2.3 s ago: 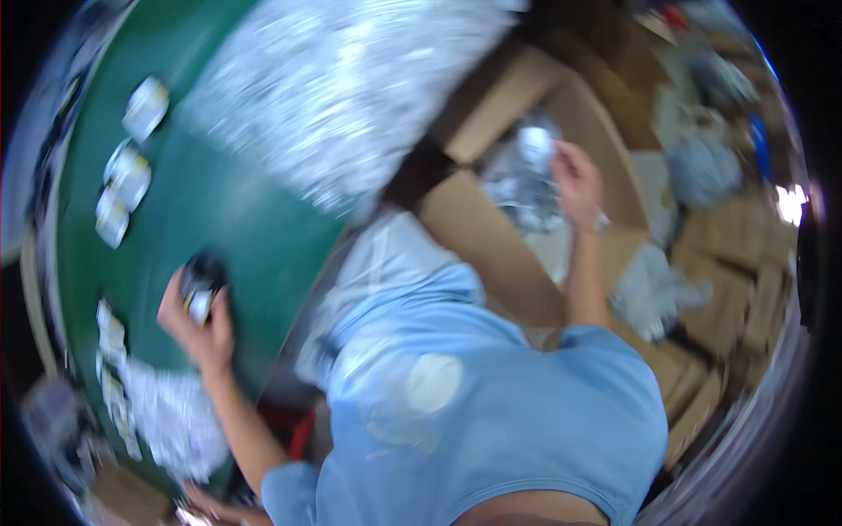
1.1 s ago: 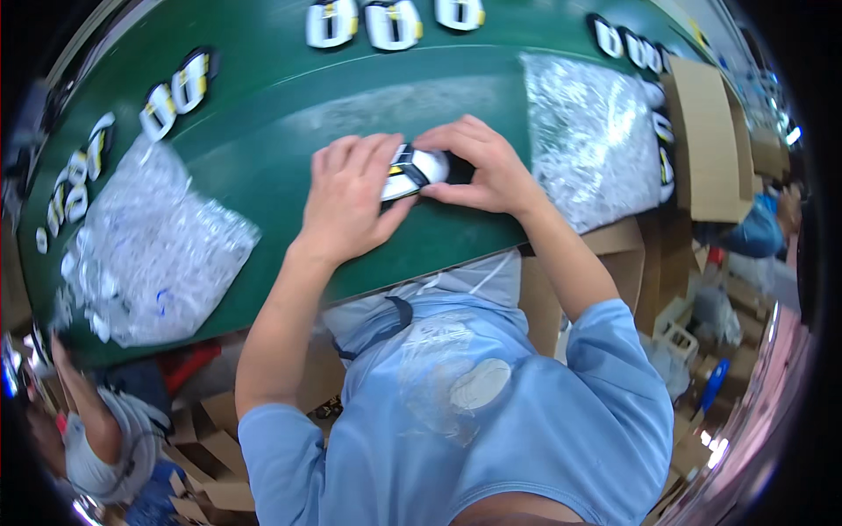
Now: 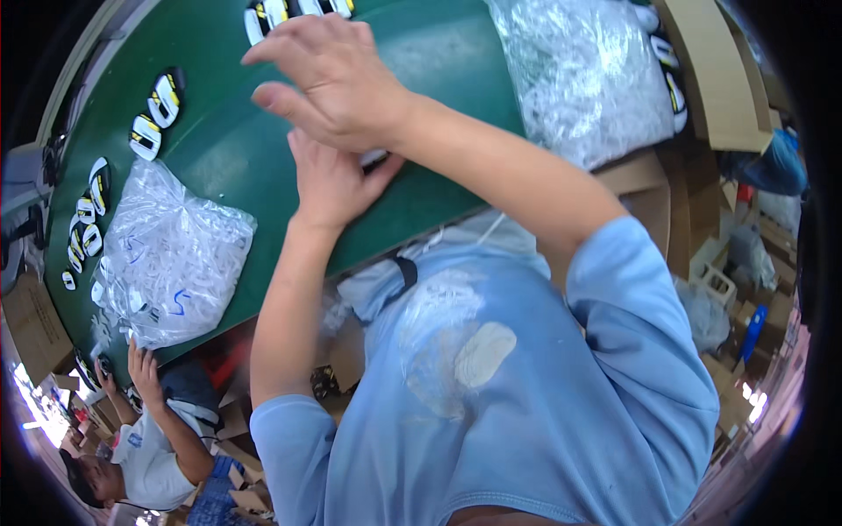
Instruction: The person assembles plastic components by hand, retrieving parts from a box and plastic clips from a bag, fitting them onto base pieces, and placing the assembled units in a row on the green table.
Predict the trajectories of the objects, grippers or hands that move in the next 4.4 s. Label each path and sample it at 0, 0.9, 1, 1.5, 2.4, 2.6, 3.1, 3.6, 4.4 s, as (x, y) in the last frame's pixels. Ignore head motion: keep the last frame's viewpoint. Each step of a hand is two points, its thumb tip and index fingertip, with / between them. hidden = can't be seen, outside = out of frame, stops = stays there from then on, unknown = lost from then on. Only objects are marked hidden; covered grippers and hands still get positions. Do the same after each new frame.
black, white and yellow mouse shell: (368, 155) (299, 7) stops
black, white and yellow mouse shell: (166, 97) (123, 117) (157, 83) (396, 126) (391, 119) (396, 126) (405, 122) (378, 136) (385, 102)
translucent plastic clip: hidden (588, 93) (595, 76) (575, 49) (398, 96) hidden hidden hidden hidden
left hand: (403, 151)/(378, 107) (138, 96)/(120, 106) (152, 75)/(139, 80) (388, 148)/(384, 93) (404, 143)/(409, 104) (408, 138)/(399, 97) (415, 145)/(407, 98) (393, 149)/(389, 112) (381, 111)/(380, 69)
right hand: (257, 80)/(264, 44) (592, 101)/(586, 92) (588, 77)/(584, 71) (562, 67)/(558, 54) (423, 125)/(401, 89) (416, 129)/(391, 92) (429, 123)/(408, 99) (412, 134)/(395, 116) (595, 222)/(595, 221)

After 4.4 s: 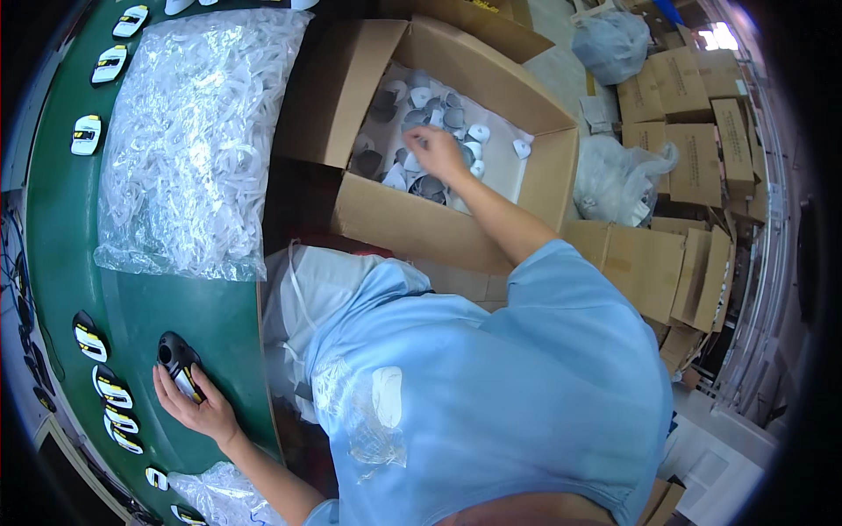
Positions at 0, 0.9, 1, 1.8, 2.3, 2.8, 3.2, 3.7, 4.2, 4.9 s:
black, white and yellow mouse shell: (180, 364) (188, 334) (189, 339) (184, 351) (186, 349) (186, 350) (185, 345) (136, 325) (99, 305) (87, 322)
black, white and yellow mouse shell: (86, 134) (86, 134) (86, 134) (86, 134) (86, 134) (86, 134) (86, 134) (86, 134) (86, 134) (76, 233)
white plastic cover: hidden (212, 295) (184, 337) (181, 332) (186, 327) (185, 328) (184, 325) (133, 308) (95, 292) (81, 301)
left hand: (187, 366)/(157, 360) (205, 340)/(170, 329) (208, 343)/(171, 331) (211, 344)/(169, 339) (211, 344)/(169, 339) unknown
right hand: (406, 139)/(407, 136) (223, 265)/(199, 264) (177, 325)/(166, 325) (203, 328)/(165, 318) (209, 318)/(173, 321) (210, 327)/(173, 321) (197, 319)/(174, 316) (141, 421)/(118, 402) (170, 168)/(172, 155) (174, 165)/(175, 153)

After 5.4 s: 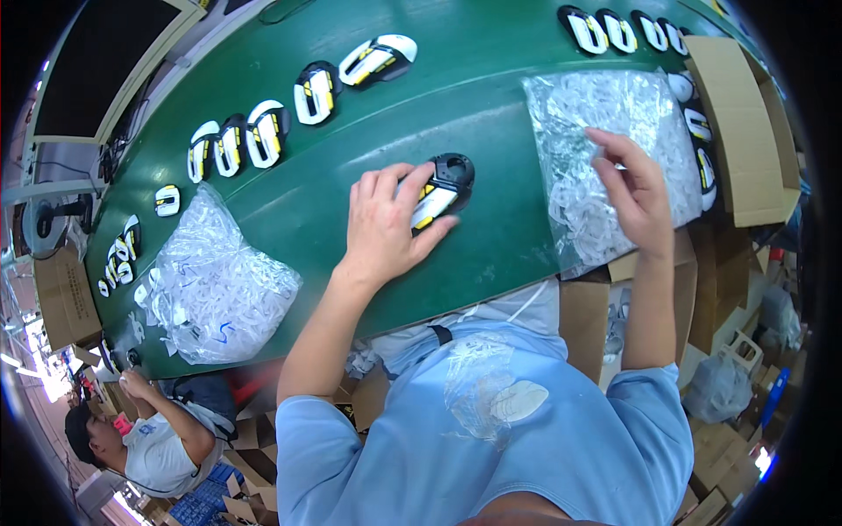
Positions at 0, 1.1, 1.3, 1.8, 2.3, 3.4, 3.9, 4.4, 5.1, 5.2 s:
black, white and yellow mouse shell: (438, 189) (433, 178) (434, 170) (429, 170) (482, 189) (482, 202) (489, 198) (494, 207) (488, 219) (491, 200)
white plastic cover: hidden hidden hidden (590, 286) (637, 231) (511, 199) (519, 187) (513, 203) (511, 197) (511, 196)
left hand: (437, 216)/(425, 167) (418, 191)/(414, 148) (417, 176)/(413, 133) (421, 181)/(407, 136) (461, 199)/(471, 153) (478, 223)/(473, 165) (479, 221)/(478, 164) (492, 225)/(486, 165) (501, 222)/(489, 177) (506, 216)/(490, 169)
right hand: (590, 164)/(584, 144) (442, 217)/(441, 179) (579, 276)/(584, 268) (584, 280)/(593, 277) (636, 247)/(644, 218) (502, 178)/(501, 157) (512, 215)/(501, 168) (518, 217)/(507, 182) (448, 120)/(450, 76) (491, 73)/(496, 23)

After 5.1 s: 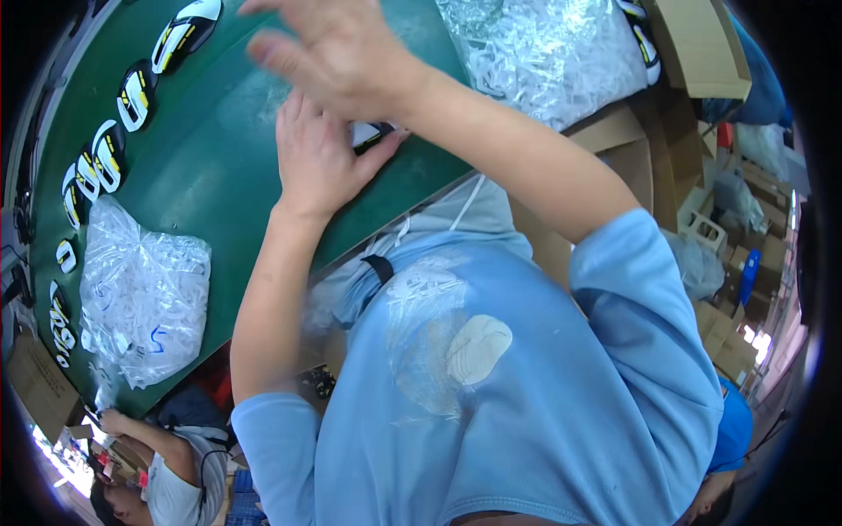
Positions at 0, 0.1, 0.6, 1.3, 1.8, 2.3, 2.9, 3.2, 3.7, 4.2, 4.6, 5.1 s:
black, white and yellow mouse shell: (368, 131) (366, 108) (378, 105) outside stops
black, white and yellow mouse shell: hidden hidden hidden outside outside (350, 121) (350, 121) (361, 114) (353, 117) (322, 111) stops
white plastic cover: (388, 98) (388, 98) (401, 96) outside stops
white plastic cover: hidden hidden hidden hidden hidden hidden hidden hidden hidden (613, 196) (552, 198) (596, 169)
translucent plastic clip: hidden hidden hidden (473, 65) (525, 13) (339, 76) (358, 80) (378, 94) hidden hidden hidden hidden
left hand: (390, 132)/(360, 85) (393, 123)/(359, 75) (397, 123)/(372, 66) outside (342, 4)/outside (329, 91)/(346, 97) (326, 117)/(330, 80) (378, 142)/(365, 81) (347, 134)/(345, 85) (328, 121)/(315, 74) (324, 117)/(316, 68) (336, 123)/(319, 70)
right hand: (262, 32)/outside outside outside (480, 63)/(486, 53) (533, 10)/(533, 5) (362, 90)/(354, 75) (388, 108)/(382, 91) (393, 122)/(382, 109) (385, 187)/(359, 135) (500, 174)/(508, 156) (546, 197)/(552, 189) (599, 176)/(605, 169)

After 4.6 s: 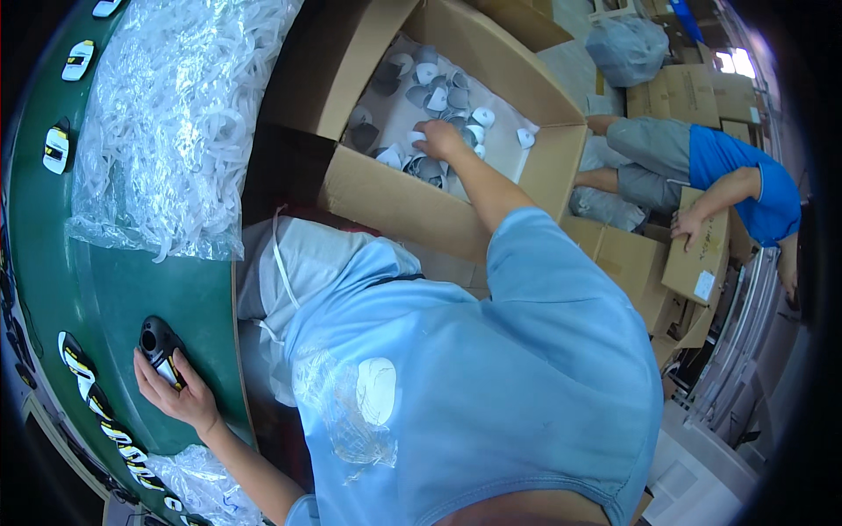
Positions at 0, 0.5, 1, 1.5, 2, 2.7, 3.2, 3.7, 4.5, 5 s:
black, white and yellow mouse shell: (163, 352) (163, 354) (164, 339) (157, 343) (160, 336) (111, 324) (66, 348) stops
black, white and yellow mouse shell: (57, 147) (57, 147) hidden hidden hidden hidden (40, 186) (108, 327) (146, 339) (147, 338)
white plastic cover: (416, 138) (410, 87) (143, 350) (148, 338) (153, 330) (105, 315) (56, 331) stops
translucent plastic clip: hidden hidden hidden hidden hidden hidden (180, 221) (114, 255) (141, 316) (142, 289)
left hand: (169, 351)/(135, 347) (175, 348)/(137, 345) (188, 321)/(141, 317) (192, 318)/(139, 317) (189, 302)/(139, 306) (123, 311)/(95, 311) (74, 121)/(52, 167) (150, 291)/(101, 284) (186, 310)/(137, 307) (186, 310)/(142, 306)
right hand: (413, 141)/(412, 126) (422, 88)/(424, 72) (165, 306)/(149, 302) (179, 302)/(151, 305) (175, 297)/(151, 295) (86, 237)/(90, 223) (190, 214)/(180, 204) (122, 247)/(108, 248) (176, 314)/(145, 317) (166, 291)/(153, 297)

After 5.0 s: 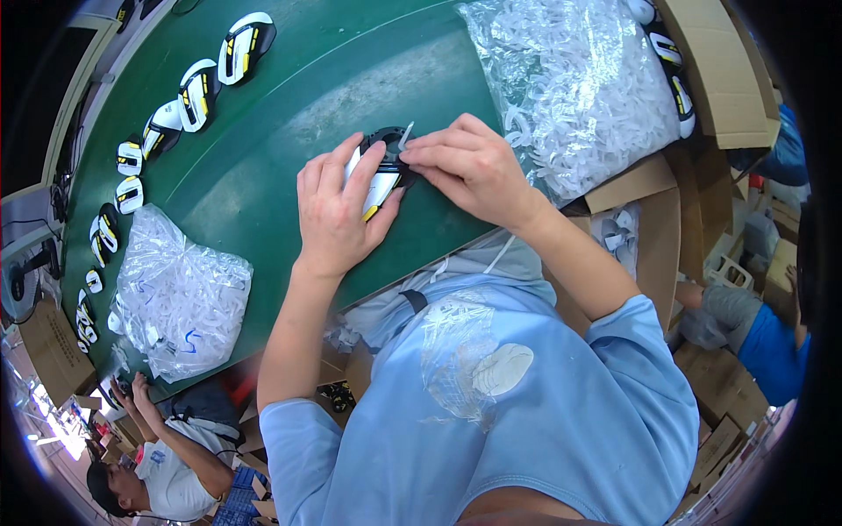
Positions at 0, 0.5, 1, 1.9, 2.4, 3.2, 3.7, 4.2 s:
black, white and yellow mouse shell: (378, 171) (383, 168) (381, 169) (343, 161) (345, 160) (388, 174) (399, 169) (407, 168)
white plastic cover: hidden hidden hidden hidden (607, 236) (419, 162) (428, 156) (427, 156)
translucent plastic clip: (405, 137) (396, 137) (388, 153) hidden hidden hidden hidden hidden
left hand: (389, 190)/(377, 142) (389, 189)/(365, 137) (392, 189)/(376, 135) (349, 169)/(337, 127) (346, 176)/(328, 129) (390, 195)/(379, 143) unknown
right hand: (420, 166)/(410, 156) (419, 166)/(404, 152) (407, 178)/(398, 161) (526, 251)/(533, 237) (599, 237)/(605, 232) (423, 166)/(406, 135) (427, 185)/(403, 135) (435, 174)/(416, 142)

